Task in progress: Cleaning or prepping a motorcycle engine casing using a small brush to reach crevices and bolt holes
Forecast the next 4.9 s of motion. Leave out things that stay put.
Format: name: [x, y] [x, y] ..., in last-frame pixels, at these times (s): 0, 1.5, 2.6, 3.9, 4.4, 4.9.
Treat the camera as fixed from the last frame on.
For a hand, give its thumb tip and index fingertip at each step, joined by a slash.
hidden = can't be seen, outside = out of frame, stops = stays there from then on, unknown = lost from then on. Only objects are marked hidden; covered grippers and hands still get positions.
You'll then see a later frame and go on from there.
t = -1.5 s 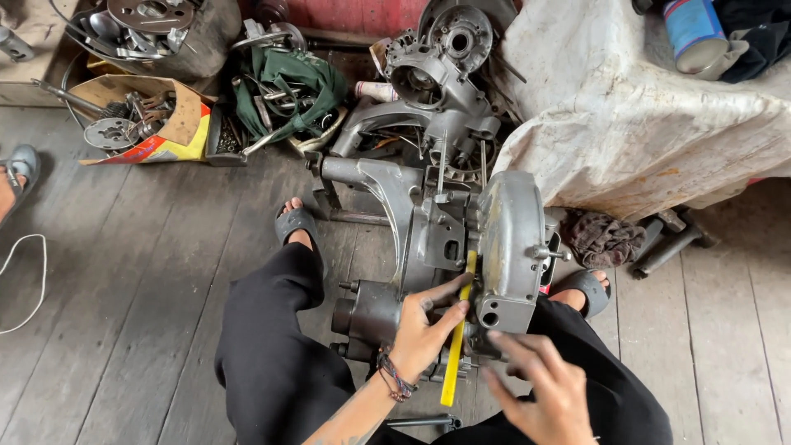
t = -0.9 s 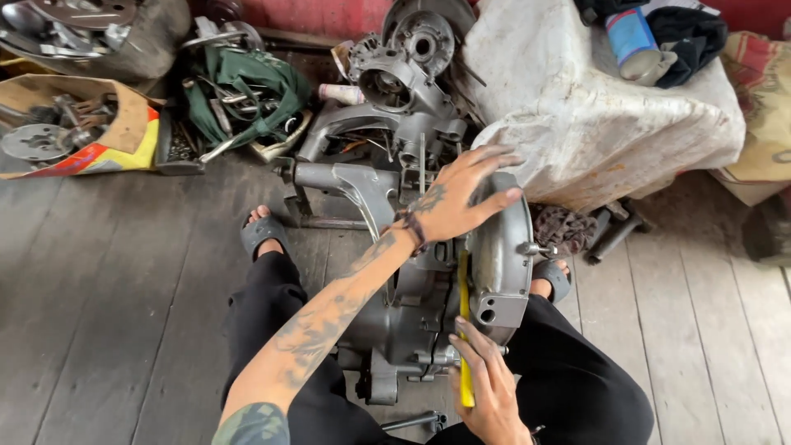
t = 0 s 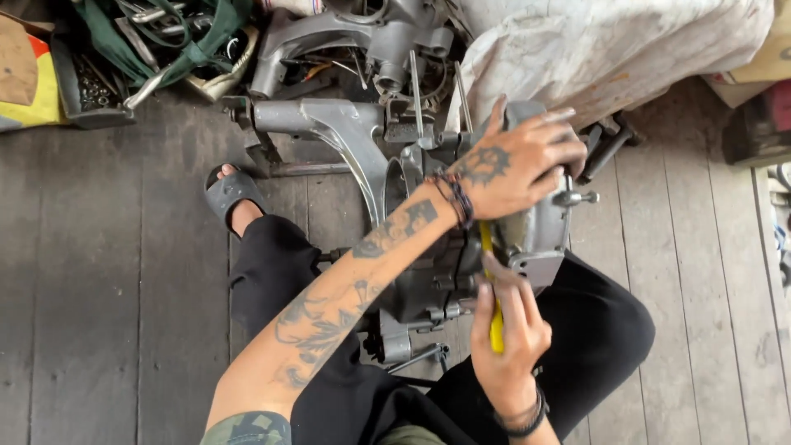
yellow-handled wire brush: [492, 282] [493, 296] [491, 304] [487, 307] [467, 299] [473, 309]
left hand: [554, 174]/[576, 164] [575, 184]/[581, 156] [567, 181]/[575, 159] [567, 257]/[583, 178] [576, 256]/[589, 179] [577, 252]/[592, 175]
right hand: [486, 284]/[487, 282] [484, 302]/[485, 304] [481, 311]/[481, 313] [483, 326]/[477, 325] [449, 325]/[436, 324] [435, 369]/[458, 308]

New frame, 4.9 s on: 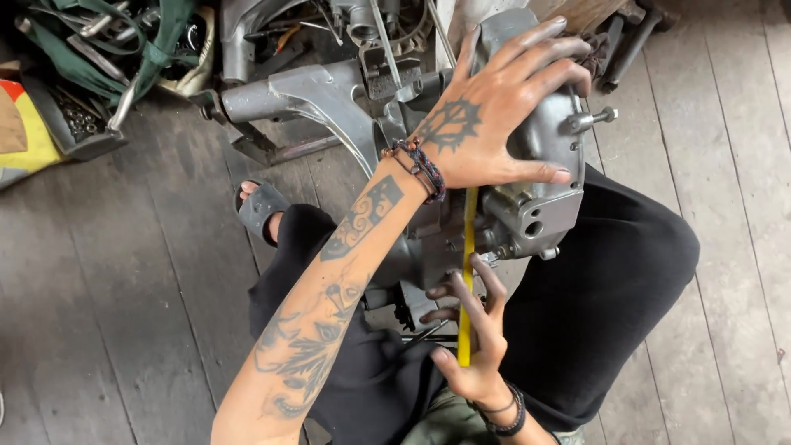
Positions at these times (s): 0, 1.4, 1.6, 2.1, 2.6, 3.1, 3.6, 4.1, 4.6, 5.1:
yellow-handled wire brush: [467, 274] [480, 254] [480, 266] [479, 298] [632, 223] [707, 166] [691, 200] [658, 239] [678, 247] [588, 283]
left hand: [578, 190]/[583, 92] [562, 191]/[582, 106] [569, 177]/[584, 103] [559, 186]/[582, 95] [560, 96]/[576, 62] [554, 108]/[589, 50] [561, 100]/[577, 60] [561, 134]/[565, 63] [582, 194]/[595, 114] [584, 190]/[603, 113]
right hand: [431, 346]/[452, 275] [476, 275]/[473, 275] [475, 281]/[473, 286] [473, 314]/[469, 313] [635, 227]/[631, 214] [664, 139]/[667, 175] [655, 183]/[660, 209] [624, 227]/[641, 242] [645, 219]/[658, 261] [588, 269]/[583, 279]

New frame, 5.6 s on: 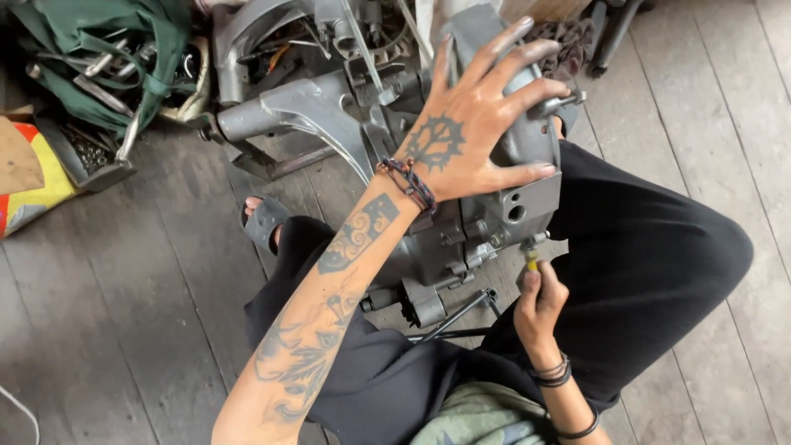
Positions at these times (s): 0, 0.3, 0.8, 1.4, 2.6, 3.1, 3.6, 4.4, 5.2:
yellow-handled wire brush: [534, 278] [526, 274] [516, 280] [517, 288] [478, 302] [480, 304] [482, 305] [484, 304] [487, 300]
left hand: [560, 174]/[563, 90] [552, 172]/[566, 88] [555, 169]/[563, 88] [551, 167]/[567, 90] [560, 173]/[573, 93] [562, 176]/[574, 93] [560, 175]/[573, 93] [483, 179]/[495, 69] [426, 136]/[420, 123]
right hand: [531, 269]/[522, 284] [522, 267]/[517, 281] [511, 276]/[505, 291] [512, 280]/[507, 297] [489, 279]/[475, 311] [498, 279]/[483, 313] [498, 280]/[485, 316] [496, 280]/[487, 314] [495, 276]/[489, 309]

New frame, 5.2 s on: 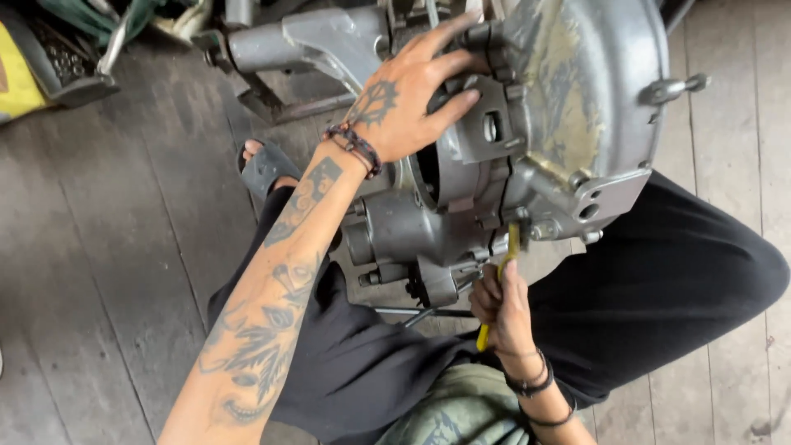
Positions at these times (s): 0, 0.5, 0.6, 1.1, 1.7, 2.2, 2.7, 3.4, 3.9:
yellow-handled wire brush: [501, 287] [514, 290] [508, 288] [507, 292] [499, 286] [501, 285] [502, 260] [501, 266] [496, 266]
left hand: [474, 94]/[466, 77] [462, 94]/[469, 66] [464, 96]/[470, 60] [461, 98]/[466, 63] [459, 97]/[474, 73] [458, 97]/[469, 70] stops
right hand: [513, 263]/[500, 297] [534, 265]/[517, 304] [526, 264]/[511, 300] [528, 264]/[511, 304] [516, 263]/[500, 297] [519, 262]/[504, 296] [510, 252]/[494, 274] [525, 250]/[500, 284] [518, 247]/[497, 280]

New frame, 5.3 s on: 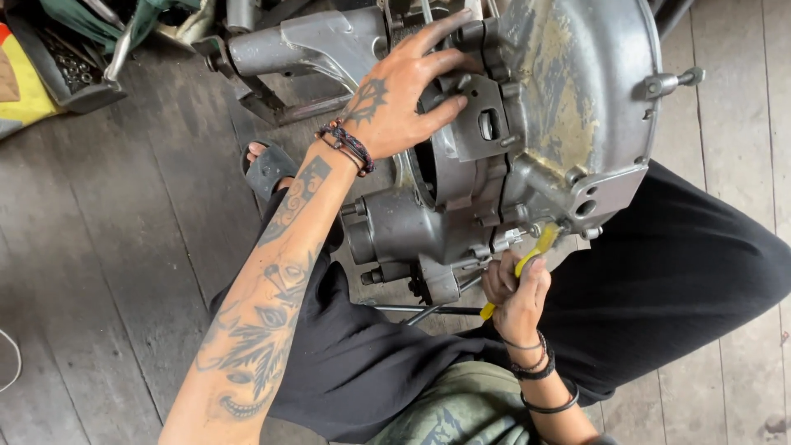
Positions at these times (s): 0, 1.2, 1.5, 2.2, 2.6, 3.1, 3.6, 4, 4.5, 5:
yellow-handled wire brush: [519, 271] [552, 292] [553, 294] [544, 285] [533, 295] [540, 290] [613, 284] [615, 289] [566, 295] [553, 304]
right hand: [544, 259]/[514, 290] [557, 278]/[539, 293] [555, 277]/[538, 295] [541, 274]/[529, 292] [531, 277]/[520, 299] [537, 275]/[522, 295] [581, 265]/[584, 260] [578, 268]/[579, 260] [556, 279]/[538, 278] [549, 291]/[535, 284]

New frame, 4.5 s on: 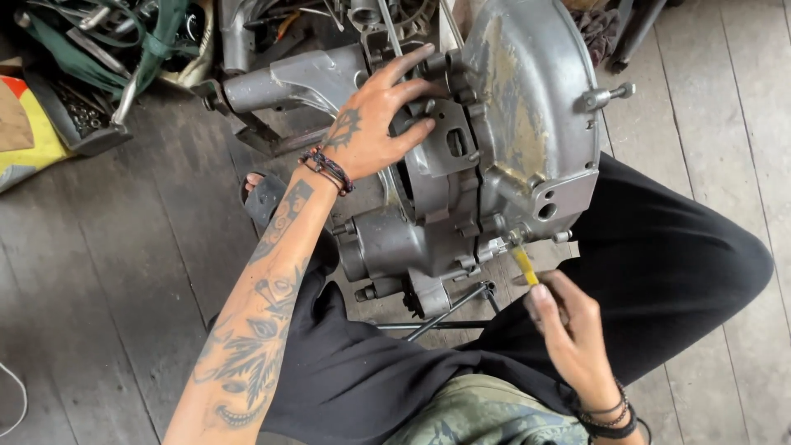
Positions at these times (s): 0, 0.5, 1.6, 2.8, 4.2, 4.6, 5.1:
yellow-handled wire brush: [544, 303] [532, 312] [538, 311] [529, 309] [513, 312] [513, 310] [500, 303]
left hand: [427, 125]/[440, 99] [427, 126]/[435, 98] [424, 127]/[434, 95] [426, 128]/[433, 97] [453, 412]/[387, 377] [429, 154]/[431, 86] [430, 150]/[405, 78]
right hand: [533, 288]/[518, 288] [527, 300]/[514, 294] [536, 296]/[520, 293] [523, 296]/[514, 295] [505, 302]/[505, 308] [508, 298]/[507, 297] [510, 285]/[485, 301]

